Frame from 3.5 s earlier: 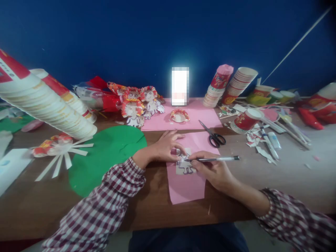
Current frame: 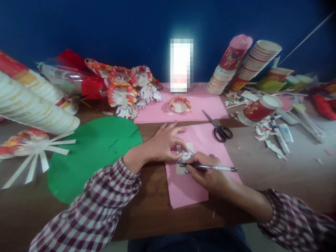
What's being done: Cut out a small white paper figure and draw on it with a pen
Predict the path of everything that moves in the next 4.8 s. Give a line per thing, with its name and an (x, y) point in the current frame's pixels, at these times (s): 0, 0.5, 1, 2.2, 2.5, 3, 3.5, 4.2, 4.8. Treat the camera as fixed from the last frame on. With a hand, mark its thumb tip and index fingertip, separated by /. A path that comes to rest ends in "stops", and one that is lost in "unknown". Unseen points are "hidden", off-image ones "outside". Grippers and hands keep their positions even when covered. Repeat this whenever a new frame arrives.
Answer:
black and clear pen: (209, 167) (209, 167) (209, 165) (212, 161) (228, 178) (209, 191) (208, 191) (234, 171) (217, 151)
right hand: (188, 164)/(188, 165) (189, 164)/(189, 166) (187, 165)/(186, 164) (191, 163)/(191, 165) (198, 164)/(190, 162) (194, 172)/(186, 172) (193, 173)/(186, 172) (203, 167)/(192, 159) (194, 153)/(193, 153)

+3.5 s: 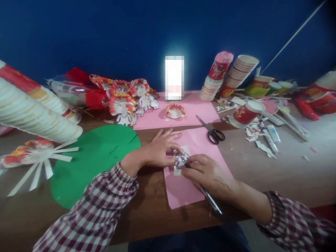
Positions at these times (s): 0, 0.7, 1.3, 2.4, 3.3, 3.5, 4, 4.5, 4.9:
black and clear pen: (203, 190) (222, 168) (209, 152) (204, 156) (202, 158) (202, 159) (202, 158) (204, 154) (204, 155)
right hand: (189, 174)/(182, 173) (196, 166)/(186, 159) (189, 155)/(188, 155) (185, 162)/(185, 163) (183, 163)/(183, 164) (183, 163)/(183, 165) (183, 163)/(184, 165) (185, 159)/(185, 160) (185, 157)/(185, 159)

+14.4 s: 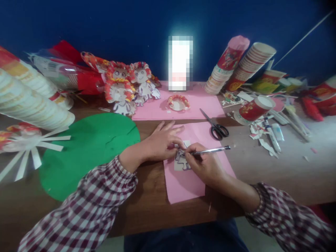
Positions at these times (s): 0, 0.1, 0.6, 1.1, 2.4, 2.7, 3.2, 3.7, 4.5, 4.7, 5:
black and clear pen: (206, 151) (206, 151) (207, 151) (207, 151) (208, 151) (208, 151) (209, 151) (203, 145) (236, 178) (226, 198) (236, 194)
right hand: (186, 154)/(187, 156) (186, 154)/(186, 156) (187, 152)/(186, 155) (186, 153)/(186, 155) (186, 155)/(186, 156) (186, 155)/(186, 157) (188, 154)/(187, 156) (187, 152)/(185, 151) (201, 168)/(202, 173) (196, 184)/(197, 188) (197, 179)/(200, 181)

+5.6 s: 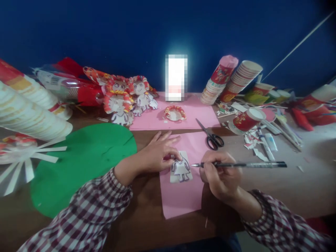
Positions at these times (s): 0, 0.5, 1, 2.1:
black and clear pen: (237, 165) (201, 159) stops
right hand: (204, 164)/(206, 165) (185, 165)/(184, 164) (183, 163)/(183, 163) (182, 164)/(181, 163)

